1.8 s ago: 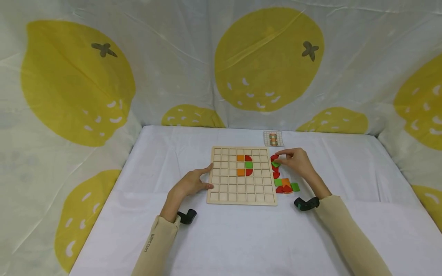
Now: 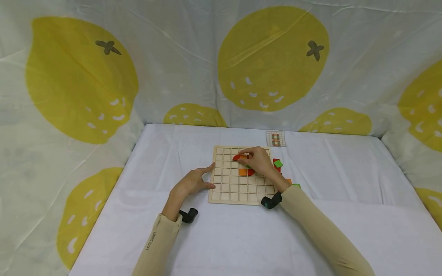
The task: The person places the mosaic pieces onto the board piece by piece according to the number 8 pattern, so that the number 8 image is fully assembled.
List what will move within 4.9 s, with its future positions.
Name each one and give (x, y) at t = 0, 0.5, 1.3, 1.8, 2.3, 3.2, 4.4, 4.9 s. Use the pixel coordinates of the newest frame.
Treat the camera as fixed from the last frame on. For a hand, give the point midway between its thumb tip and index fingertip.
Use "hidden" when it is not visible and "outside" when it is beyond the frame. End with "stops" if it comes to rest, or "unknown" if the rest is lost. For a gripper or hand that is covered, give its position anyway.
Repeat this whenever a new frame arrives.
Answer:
green square tile: (278, 164) (278, 164) (278, 164) (278, 164) (278, 164) (278, 164) (281, 163) (265, 162)
right hand: (233, 157) (232, 157) (250, 156) (273, 161) (280, 165) (276, 165) (277, 166) (260, 163)

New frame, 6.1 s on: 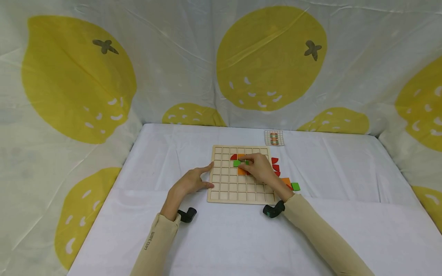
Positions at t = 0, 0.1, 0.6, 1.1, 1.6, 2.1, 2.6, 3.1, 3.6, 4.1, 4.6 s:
red quarter-circle tile: (276, 167) (276, 167) (276, 167) (276, 167) (276, 167) (276, 167) (275, 167) (276, 164) (276, 165) (274, 163) (244, 169)
right hand: (234, 163) (233, 163) (231, 163) (232, 163) (257, 162) (272, 166) (273, 168) (274, 166) (275, 166) (271, 165) (242, 170)

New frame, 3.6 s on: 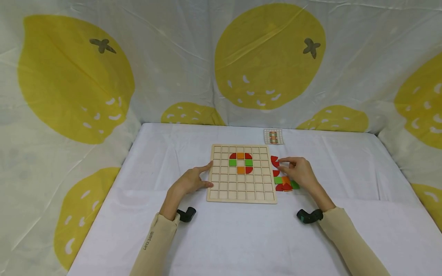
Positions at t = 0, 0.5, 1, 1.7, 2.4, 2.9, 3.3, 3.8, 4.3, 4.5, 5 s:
red quarter-circle tile: (276, 164) (273, 162) (243, 168) (234, 170) stops
right hand: (274, 165) (270, 164) (241, 169) (231, 170) (230, 170) (245, 167) (269, 167) (277, 171) (273, 162) (271, 160) (268, 159)

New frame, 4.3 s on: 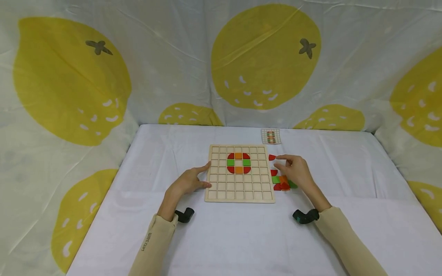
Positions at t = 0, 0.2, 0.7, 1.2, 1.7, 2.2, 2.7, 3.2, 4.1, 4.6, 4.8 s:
red quarter-circle tile: (271, 157) (271, 157) (272, 158) (273, 159) (274, 158) (274, 158) (274, 159) (256, 173) (248, 178) stops
right hand: (271, 162) (269, 160) (266, 158) (268, 160) (271, 159) (270, 160) (270, 161) (252, 175) (244, 180) (244, 179) (252, 176)

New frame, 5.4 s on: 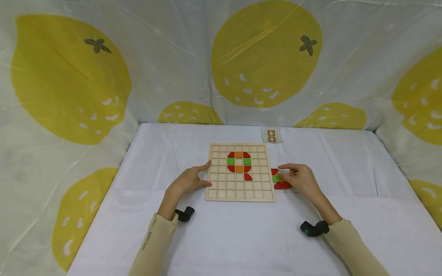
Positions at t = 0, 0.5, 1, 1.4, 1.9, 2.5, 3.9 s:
right hand: (274, 172) (274, 172) (275, 172) (276, 171) (274, 171) (282, 175) (281, 178)

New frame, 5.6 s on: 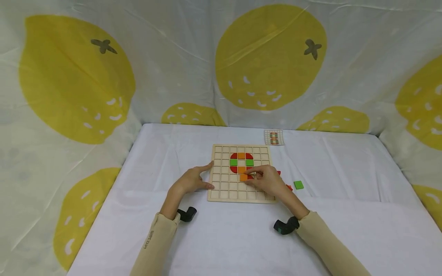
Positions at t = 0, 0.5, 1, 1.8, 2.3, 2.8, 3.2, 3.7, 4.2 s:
right hand: (240, 179) (238, 179) (251, 177) (278, 174) (274, 174) (274, 174) (275, 171) (279, 173) (280, 173)

